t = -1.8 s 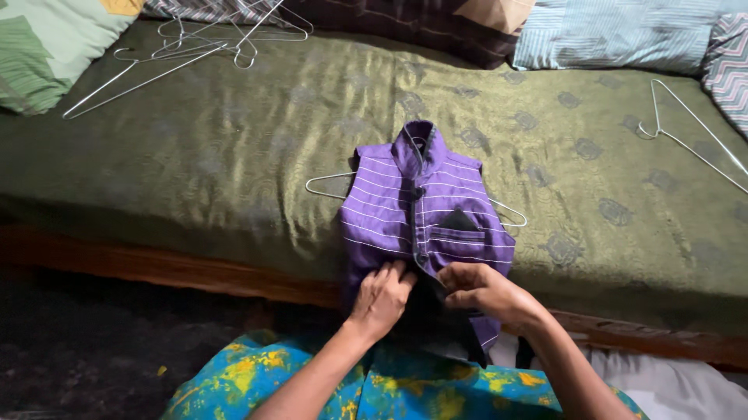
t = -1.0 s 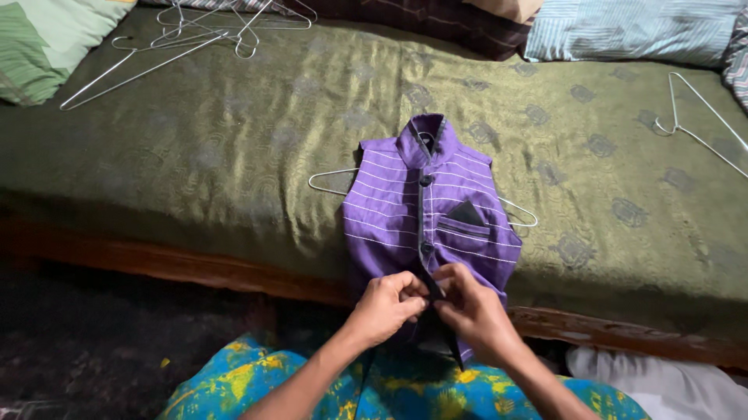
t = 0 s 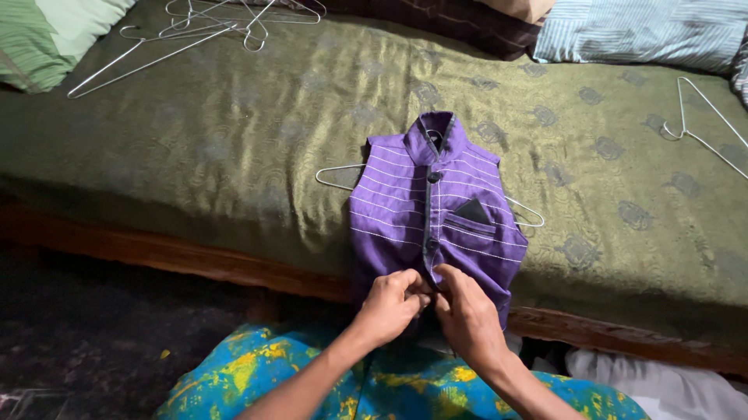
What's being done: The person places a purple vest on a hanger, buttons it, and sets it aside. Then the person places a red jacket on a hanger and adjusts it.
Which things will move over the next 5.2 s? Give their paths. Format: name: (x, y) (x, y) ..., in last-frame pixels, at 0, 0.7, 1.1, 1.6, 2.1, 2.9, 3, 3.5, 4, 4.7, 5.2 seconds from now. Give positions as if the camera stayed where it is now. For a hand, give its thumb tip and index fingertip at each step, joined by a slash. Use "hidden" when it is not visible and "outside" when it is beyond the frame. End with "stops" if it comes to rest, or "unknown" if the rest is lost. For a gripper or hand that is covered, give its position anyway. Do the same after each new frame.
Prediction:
purple striped vest: (436, 219) (436, 218) (434, 219) (434, 217) (437, 224) (429, 230) (432, 232) (423, 231) (448, 225) (423, 311) (434, 359)
white wire hanger: (430, 181) (430, 181) (430, 181) (430, 181) (430, 181) (430, 181) (430, 181) (436, 188) (470, 155) (457, 243) (454, 285)
left hand: (426, 297)/(425, 295) (426, 288)/(429, 285) (427, 279)/(425, 284) (419, 281)/(413, 278) (429, 284)/(425, 275) (425, 320)/(422, 287) (425, 318)/(424, 285) (418, 307)/(416, 287) (383, 249)/(361, 215) (313, 264)/(329, 201) (369, 301)/(344, 245)
right hand: (438, 297)/(440, 268) (442, 294)/(442, 266) (433, 293)/(440, 273) (432, 294)/(434, 286) (447, 287)/(442, 293) (465, 226)/(458, 225) (447, 182)/(446, 175) (441, 132)/(439, 132) (513, 73)/(518, 61) (581, 169)/(587, 159) (486, 247)/(488, 235)

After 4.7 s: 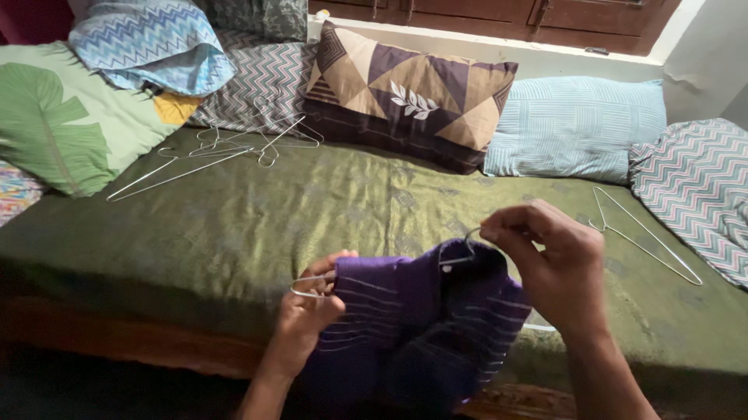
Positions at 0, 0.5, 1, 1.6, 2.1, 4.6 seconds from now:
purple striped vest: (415, 327) (425, 360) (398, 331) (401, 326) (394, 282) (352, 292)
white wire hanger: (432, 280) (434, 308) (383, 297) (361, 271) (388, 220) (352, 229)
left hand: (338, 301)/(345, 263) (378, 323)/(362, 282) (365, 293)/(355, 287) (328, 267)/(315, 264) (384, 230)/(373, 193) (290, 235)/(251, 223)
right hand: (490, 229)/(492, 224) (450, 280)/(450, 272) (486, 310)/(499, 262) (475, 318)/(471, 317) (450, 278)/(455, 259) (627, 355)/(645, 344)

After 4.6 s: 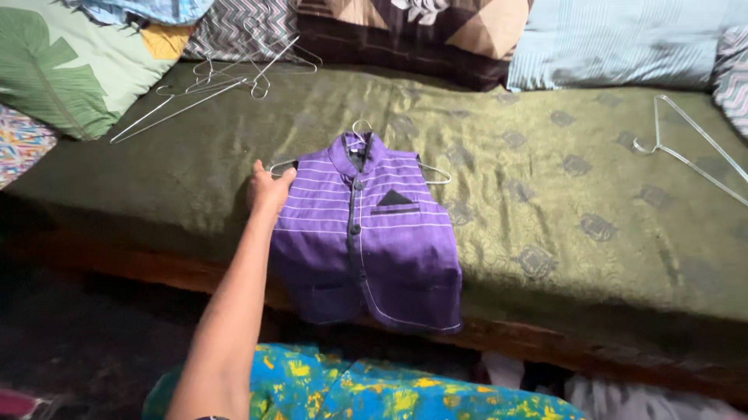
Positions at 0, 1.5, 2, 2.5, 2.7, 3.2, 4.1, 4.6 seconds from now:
purple striped vest: (365, 231) (366, 224) (248, 165) (188, 171) (190, 199) (172, 186) (189, 194) (189, 194)
white wire hanger: (360, 163) (352, 145) (201, 78) (116, 94) (147, 140) stops
red leather jacket: hidden (565, 217) (543, 202) (520, 184) (515, 180) (542, 199) (535, 173) hidden
left hand: (294, 172)/(255, 161) (305, 134)/(301, 134) (137, 70)/(130, 69) (35, 69)/(12, 60) (194, 149)/(160, 140) (234, 185)/(221, 173) (308, 112)/(285, 91) (289, 80)/(279, 75)
right hand: (687, 325)/(721, 313) (509, 185)/(558, 157) (516, 186)/(562, 167) (510, 183)/(549, 166) (507, 183)/(546, 166) (510, 189)/(558, 165) (519, 195)/(559, 172) unknown

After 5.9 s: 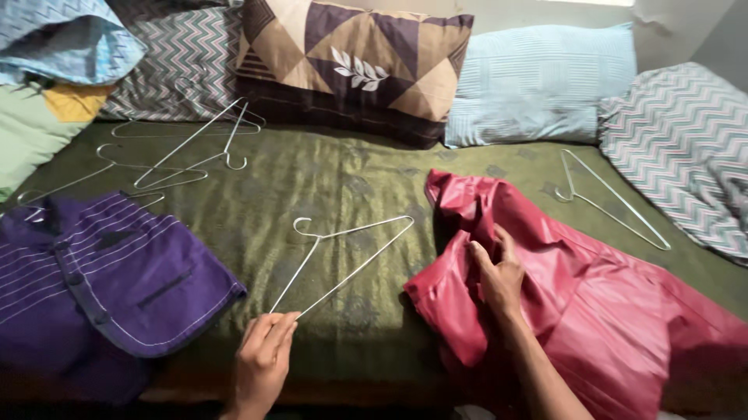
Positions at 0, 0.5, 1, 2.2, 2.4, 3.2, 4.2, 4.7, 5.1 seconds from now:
red leather jacket: (561, 297) (560, 316) (625, 334) (369, 368) (366, 363) outside outside outside outside
white wire hanger: (337, 251) (321, 266) (313, 289) stops
left hand: (291, 324)/(293, 312) (285, 335)/(278, 309) (300, 342)/(280, 311) (252, 337)/(260, 325) (257, 340)/(263, 329) outside outside outside outside
right hand: (476, 246)/(492, 229) (545, 266)/(552, 256) (615, 388)/(607, 359) (525, 341)/(536, 316) (514, 358)/(523, 349) (575, 360)/(576, 355) outside outside/(399, 410) (431, 378)/(424, 368)

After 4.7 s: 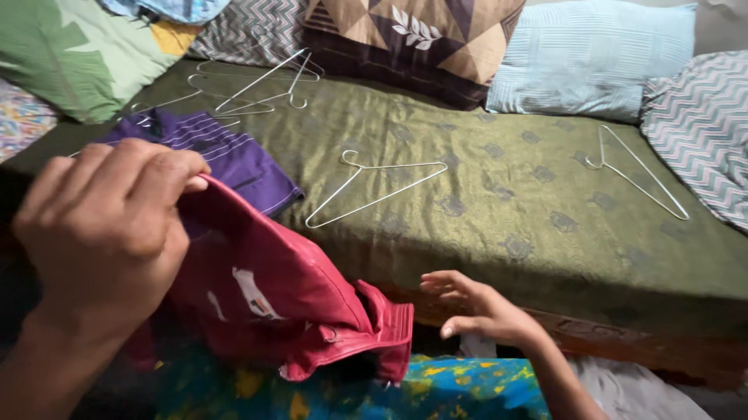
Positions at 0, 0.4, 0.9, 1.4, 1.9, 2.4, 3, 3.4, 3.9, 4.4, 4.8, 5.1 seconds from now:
red leather jacket: (280, 292) (295, 253) (366, 296) (377, 331) (340, 318) (368, 317) (368, 298) (403, 300) (459, 224) (372, 218) stops
white wire hanger: (372, 187) (372, 187) (372, 187) (372, 187) (375, 189) (447, 181) (413, 200) (470, 166) (647, 23) (481, 4) (493, 145) (527, 130)
left hand: (192, 159)/(197, 160) (114, 126)/(117, 133) (287, 265)/(259, 194) (373, 320)/(374, 315) (374, 314)/(369, 322) (369, 288)/(368, 288) (418, 262)/(406, 249) (341, 327)/(340, 294) (318, 150)/(337, 129) (422, 212)/(404, 184) (434, 228)/(420, 199) (483, 256)/(496, 236)
right hand: (440, 334)/(425, 281) (454, 258)/(450, 249) (477, 233)/(467, 221) (429, 254)/(425, 251) (401, 208)/(398, 199) (473, 222)/(476, 200) (438, 264)/(438, 251) (494, 254)/(495, 242) (671, 120)/(671, 117) (510, 70)/(499, 53) (522, 162)/(524, 137) (493, 180)/(486, 167)

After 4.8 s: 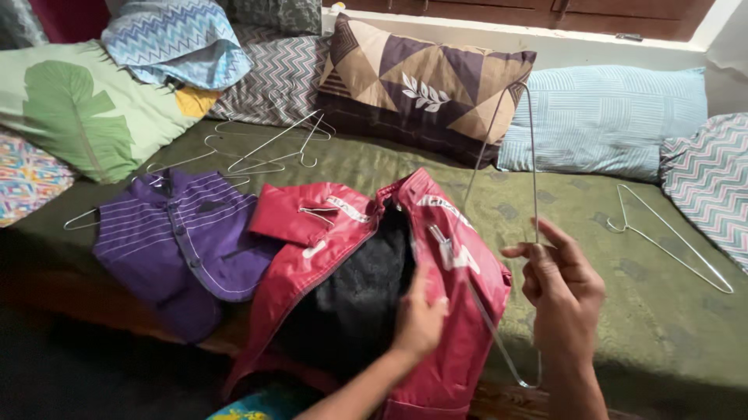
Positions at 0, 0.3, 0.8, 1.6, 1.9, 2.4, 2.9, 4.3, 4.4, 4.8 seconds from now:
red leather jacket: (374, 292) (377, 292) (378, 294) (378, 290) (377, 291) (380, 291) (381, 293) (395, 285) stops
white wire hanger: (503, 233) (539, 219) (378, 253) (307, 246) (334, 251) (328, 262) (328, 242) (372, 302) (379, 301) (332, 335)
left hand: (441, 302)/(425, 269) (495, 337)/(508, 313) (368, 317)/(367, 293) (293, 259)/(299, 264) (290, 262)/(298, 265) (294, 263)/(299, 269) (301, 270)/(304, 272) (309, 240)/(305, 214) (319, 243)/(327, 228) (310, 295)/(312, 303)
right hand: (534, 247)/(534, 220) (504, 263)/(495, 249) (383, 292)/(379, 285) (345, 273)/(334, 266) (366, 280)/(353, 275) (369, 294)/(357, 289) (366, 269)/(355, 262) (511, 241)/(503, 239) stops

